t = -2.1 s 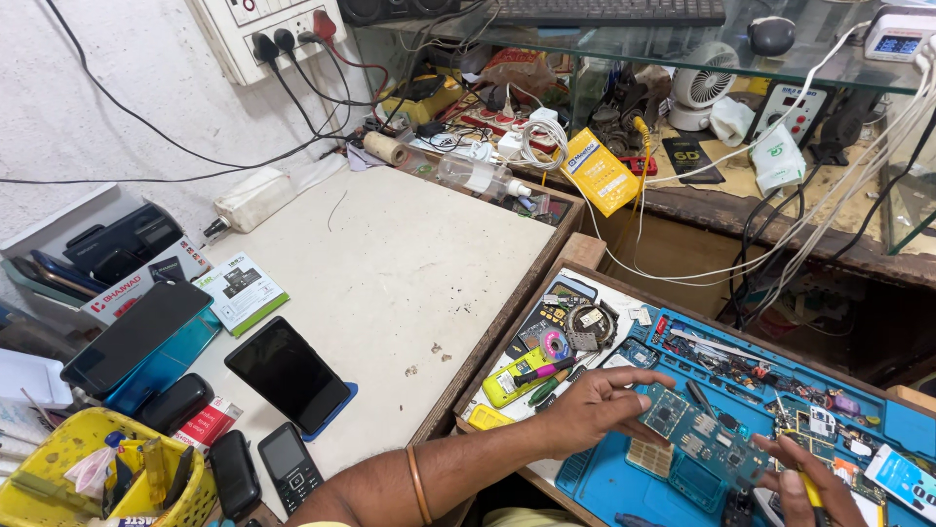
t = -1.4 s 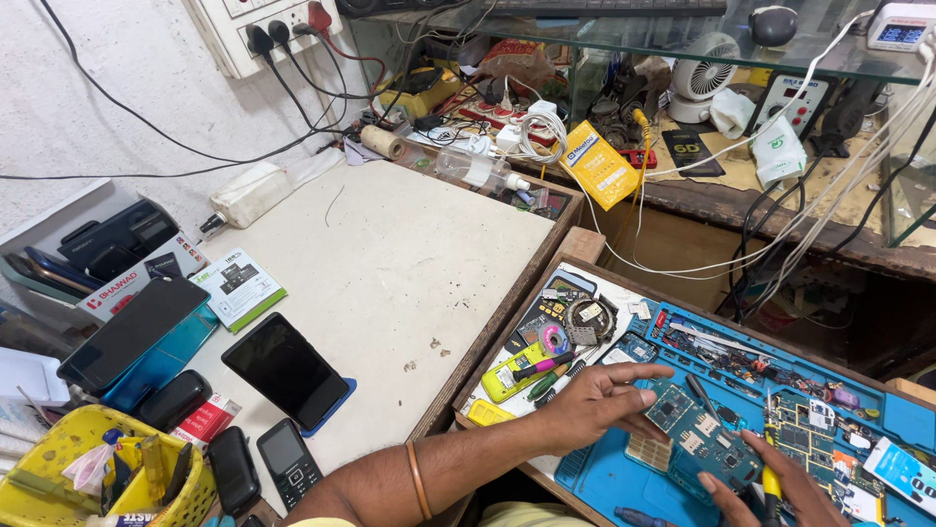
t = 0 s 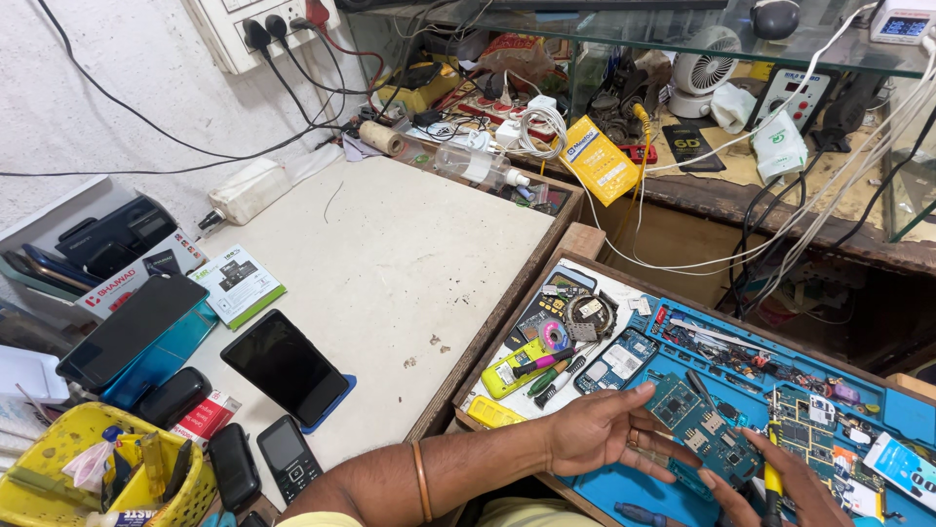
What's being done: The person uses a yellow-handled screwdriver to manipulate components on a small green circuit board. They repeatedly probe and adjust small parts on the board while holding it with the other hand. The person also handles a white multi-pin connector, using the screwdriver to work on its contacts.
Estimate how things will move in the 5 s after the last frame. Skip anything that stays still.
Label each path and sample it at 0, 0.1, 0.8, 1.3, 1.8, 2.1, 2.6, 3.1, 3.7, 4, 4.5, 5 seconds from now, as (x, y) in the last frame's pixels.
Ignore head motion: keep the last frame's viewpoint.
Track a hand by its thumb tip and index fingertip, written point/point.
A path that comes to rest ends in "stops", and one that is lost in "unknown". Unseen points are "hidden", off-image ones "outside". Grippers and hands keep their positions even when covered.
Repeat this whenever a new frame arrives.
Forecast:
green phone circuit board with white keypad sheet: (703, 427) (703, 428) (705, 430) (706, 430) (716, 443) (717, 438) stops
yellow and black screwdriver: (772, 477) (773, 478) (775, 480) (778, 482) (789, 498) stops
left hand: (648, 381)/(690, 418) (649, 381)/(691, 421) (651, 388)/(671, 413) (652, 392)/(665, 403) (652, 398)/(669, 413) (659, 406)/(662, 410) (657, 401)/(662, 405) (656, 400)/(660, 407) (655, 399)/(659, 400) (653, 397)/(661, 398) (652, 394)/(661, 398) (653, 401)/(657, 406)

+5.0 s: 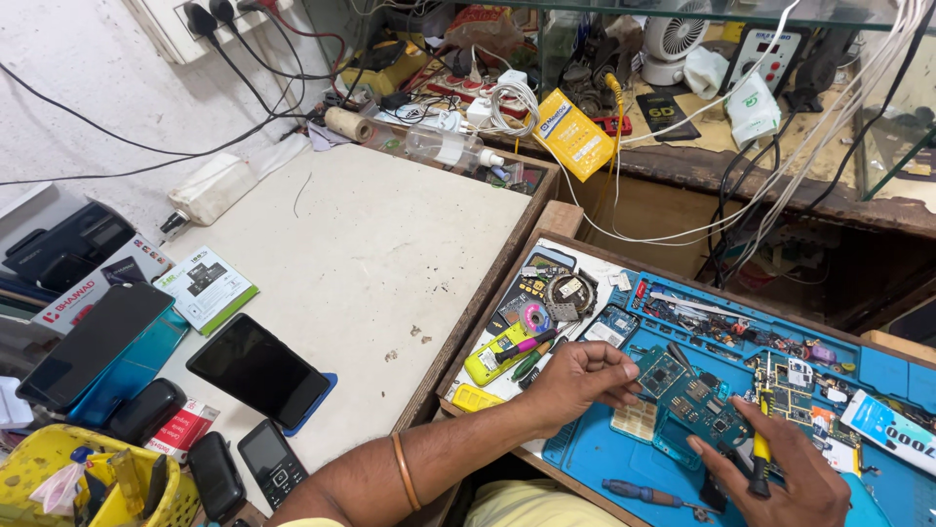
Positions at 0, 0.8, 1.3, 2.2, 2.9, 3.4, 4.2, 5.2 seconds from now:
yellow and black screwdriver: (760, 446) (759, 446) (760, 446) (759, 454) (786, 453) (776, 459) (791, 455) (771, 458)
left hand: (629, 370)/(634, 375) (629, 371)/(631, 376) (631, 369)/(633, 377) (641, 392)/(645, 376) (633, 381)/(641, 368) (629, 376)/(632, 367) (624, 373)/(639, 372) (632, 384)/(635, 379)
right hand: (698, 448)/(735, 401) (695, 443)/(733, 404) (695, 442)/(734, 401) (727, 441)/(719, 427) (750, 427)/(738, 429) (737, 436)/(734, 439) (752, 427)/(742, 431) (735, 431)/(728, 434)

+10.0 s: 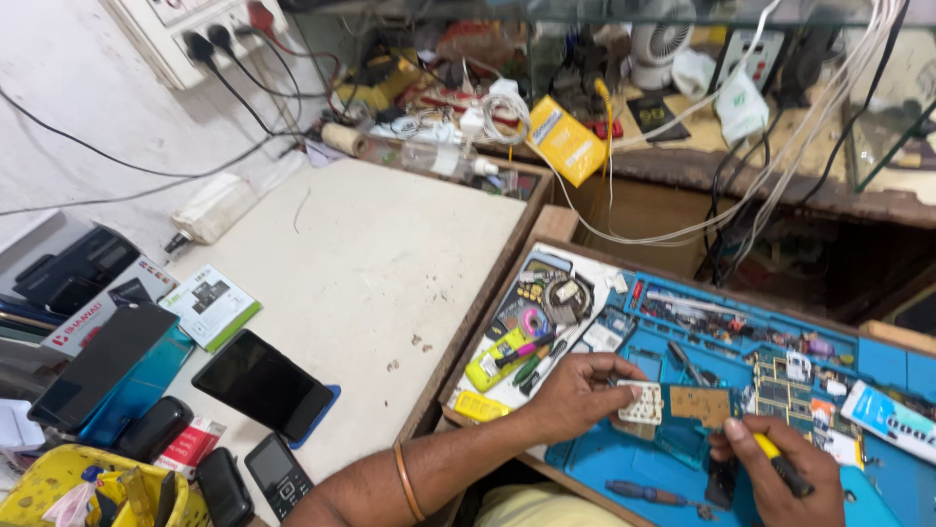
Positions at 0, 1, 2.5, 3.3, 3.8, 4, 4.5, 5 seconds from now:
green phone circuit board with white keypad sheet: (677, 405) (672, 417) (691, 416) (699, 416) (726, 403) (719, 406) (709, 414) (706, 414)
yellow and black screwdriver: (771, 449) (763, 468) (770, 456) (745, 461) (770, 453) (762, 454) (752, 461) (752, 461)
left hand: (636, 395)/(645, 384) (639, 404)/(638, 397) (643, 412)/(651, 408) (651, 420)/(661, 415) (646, 420)/(660, 416) (647, 421)/(655, 417) stops
right hand: (735, 429)/(725, 428) (727, 446)/(727, 440) (737, 432)/(727, 435) (708, 438)/(707, 450) (733, 431)/(722, 444) (726, 437)/(716, 448) (716, 440)/(706, 445) (716, 438)/(711, 449)

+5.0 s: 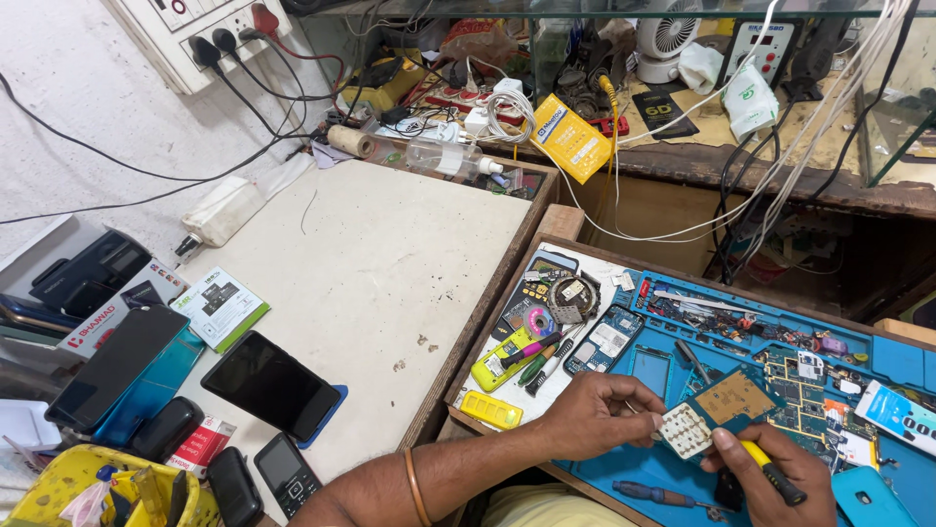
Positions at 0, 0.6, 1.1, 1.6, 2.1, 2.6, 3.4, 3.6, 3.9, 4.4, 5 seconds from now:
green phone circuit board with white keypad sheet: (712, 411) (706, 414) (705, 414) (701, 415) (714, 398) (718, 397) (700, 391) stops
yellow and black screwdriver: (760, 458) (754, 460) (754, 459) (755, 457) (754, 457) (750, 461) (735, 455) stops
left hand: (654, 425)/(659, 417) (655, 428)/(655, 422) (658, 430)/(659, 421) (658, 441)/(666, 427) (661, 440)/(668, 428) (659, 436)/(663, 430) (657, 433)/(649, 435) (661, 440)/(654, 441) (661, 441)/(653, 442) (661, 441)/(658, 439) (659, 431)/(667, 412)
right hand: (723, 436)/(719, 446) (714, 436)/(715, 451) (716, 437)/(714, 448) (719, 438)/(715, 441) (711, 444)/(712, 444) (710, 447)/(707, 456) (702, 452)/(698, 445) (705, 452)/(700, 436) (708, 453)/(701, 438) (708, 450)/(701, 438) (703, 449)/(691, 436)

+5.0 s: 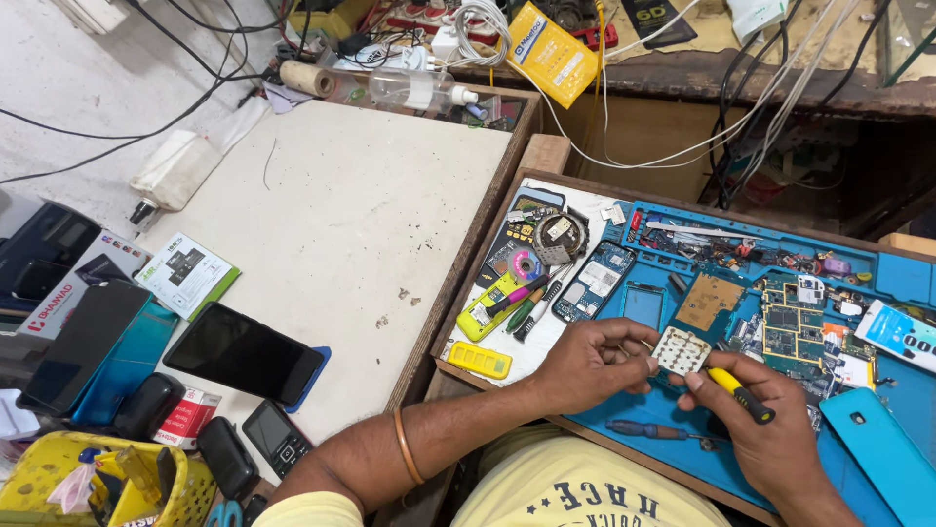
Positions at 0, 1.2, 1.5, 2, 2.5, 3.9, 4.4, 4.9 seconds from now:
left hand: (650, 366)/(658, 346) (649, 367)/(657, 353) (649, 369)/(659, 352) (648, 373)/(652, 356) (645, 375)/(650, 359) (656, 376)/(655, 370) (653, 372)/(658, 361) (655, 374)/(657, 363)

